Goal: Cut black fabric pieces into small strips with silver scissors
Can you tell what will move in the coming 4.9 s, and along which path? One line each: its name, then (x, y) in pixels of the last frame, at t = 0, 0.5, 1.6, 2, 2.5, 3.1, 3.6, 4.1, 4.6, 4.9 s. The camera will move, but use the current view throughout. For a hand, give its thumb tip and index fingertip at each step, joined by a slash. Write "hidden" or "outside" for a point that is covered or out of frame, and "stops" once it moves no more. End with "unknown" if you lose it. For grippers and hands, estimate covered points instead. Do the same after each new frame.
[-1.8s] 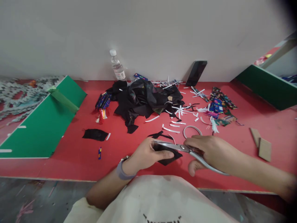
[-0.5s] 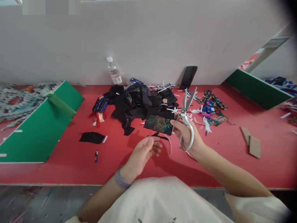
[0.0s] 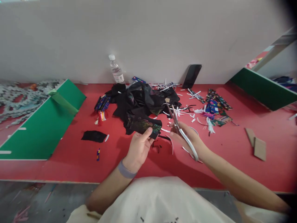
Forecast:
silver scissors: (180, 129) (185, 147) (184, 150) (181, 145) (178, 144) (178, 145) (178, 146) stops
left hand: (152, 128)/(152, 124) (156, 130)/(152, 124) (158, 133)/(156, 126) (156, 129)/(155, 125) (154, 129)/(154, 126) stops
right hand: (170, 134)/(170, 129) (179, 151)/(175, 151) (183, 151)/(177, 160) (178, 145)/(175, 155) (175, 143)/(173, 154) (176, 144)/(172, 154) (176, 146)/(174, 155) (179, 147)/(174, 157) (178, 147)/(174, 156) (178, 149)/(175, 157)

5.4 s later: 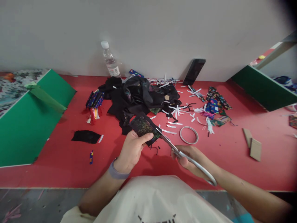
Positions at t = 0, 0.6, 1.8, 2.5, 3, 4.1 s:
left hand: (153, 134)/(153, 128) (154, 135)/(153, 130) (158, 137)/(159, 132) (156, 138)/(156, 134) (158, 137)/(157, 131) (158, 138)/(159, 132)

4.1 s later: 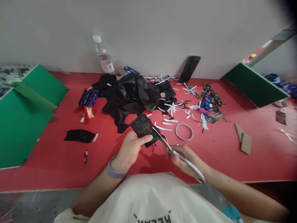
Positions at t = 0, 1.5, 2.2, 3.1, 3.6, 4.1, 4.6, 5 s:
silver scissors: (174, 152) (175, 152) (175, 153) (177, 158) (177, 161) (183, 168) (181, 167) (180, 164)
black patterned fabric piece: (145, 129) (146, 130) (147, 131) (149, 136) (152, 141) (152, 145) (151, 144) (152, 142)
left hand: (153, 135)/(154, 129) (155, 136)/(156, 130) (156, 137)/(156, 132) (154, 141)/(155, 132) (156, 144)/(154, 138) (159, 152)/(154, 146) (157, 151)/(151, 146) (158, 149)/(152, 145)
right hand: (172, 157)/(171, 162) (172, 155)/(171, 162) (172, 158)/(173, 163) (172, 172)/(175, 164) (170, 179)/(172, 161) (174, 190)/(176, 163) (173, 188)/(176, 167) (174, 186)/(177, 165)

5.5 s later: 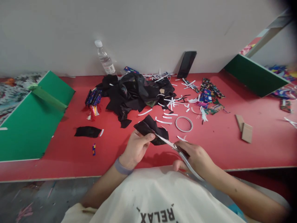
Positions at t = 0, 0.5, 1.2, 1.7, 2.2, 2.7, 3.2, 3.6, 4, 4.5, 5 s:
silver scissors: (177, 149) (174, 143) (173, 142) (173, 142) (174, 143) (176, 146) stops
left hand: (156, 135)/(151, 132) (155, 131)/(150, 130) (155, 128)/(151, 126) (156, 129)/(151, 128) (157, 130)/(152, 128) (158, 133)/(152, 131) (157, 135)/(152, 132) stops
right hand: (170, 165)/(176, 151) (167, 159)/(171, 141) (166, 155)/(171, 143) (166, 151)/(171, 141) (167, 151)/(172, 143) (168, 154)/(174, 145) (168, 160)/(176, 148) (169, 157)/(176, 149) (169, 157)/(176, 148) stops

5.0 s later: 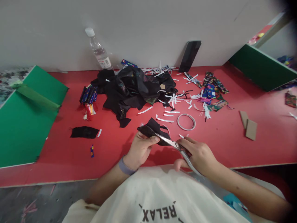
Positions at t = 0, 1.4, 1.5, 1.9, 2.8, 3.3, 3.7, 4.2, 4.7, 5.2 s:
silver scissors: (179, 147) (180, 160) (181, 161) (179, 162) (178, 152) (176, 151) stops
black patterned fabric piece: (154, 131) (156, 150) (157, 152) (156, 152) (159, 144) (156, 146) (155, 147) (157, 144) stops
left hand: (160, 138)/(155, 135) (165, 162)/(158, 154) (166, 164)/(158, 156) (165, 163)/(158, 154) (151, 144)/(146, 126) (150, 149)/(138, 114) (155, 151)/(156, 145) (158, 148)/(159, 145) (159, 148)/(157, 146) (159, 148)/(156, 145)
right hand: (171, 158)/(178, 148) (172, 172)/(178, 159) (173, 173)/(179, 160) (171, 179)/(178, 161) (171, 166)/(177, 154) (171, 161)/(176, 153) (172, 158)/(176, 152) (172, 159)/(177, 151) (170, 162)/(176, 150) (171, 159)/(177, 150)

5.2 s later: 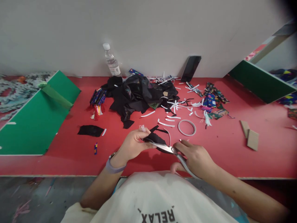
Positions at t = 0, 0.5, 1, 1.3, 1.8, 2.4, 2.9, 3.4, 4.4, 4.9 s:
black patterned fabric piece: (157, 141) (158, 142) (158, 142) (158, 142) (159, 143) (160, 144) (159, 144) (159, 145) (160, 147) (161, 151)
left hand: (159, 146)/(157, 144) (160, 147)/(159, 143) (160, 147)/(160, 144) (161, 146)/(160, 145) (162, 148)/(161, 144) (163, 149)/(161, 146) (164, 149)/(163, 148) (164, 149)/(161, 150) (165, 153)/(161, 154) (164, 153)/(163, 153)
right hand: (170, 160)/(176, 152) (170, 162)/(178, 153) (169, 163)/(176, 152) (169, 163)/(176, 152) (169, 163)/(176, 153) (168, 162)/(175, 151) (168, 163)/(175, 151) (168, 163)/(175, 151) (168, 165)/(175, 152) (170, 166)/(177, 153)

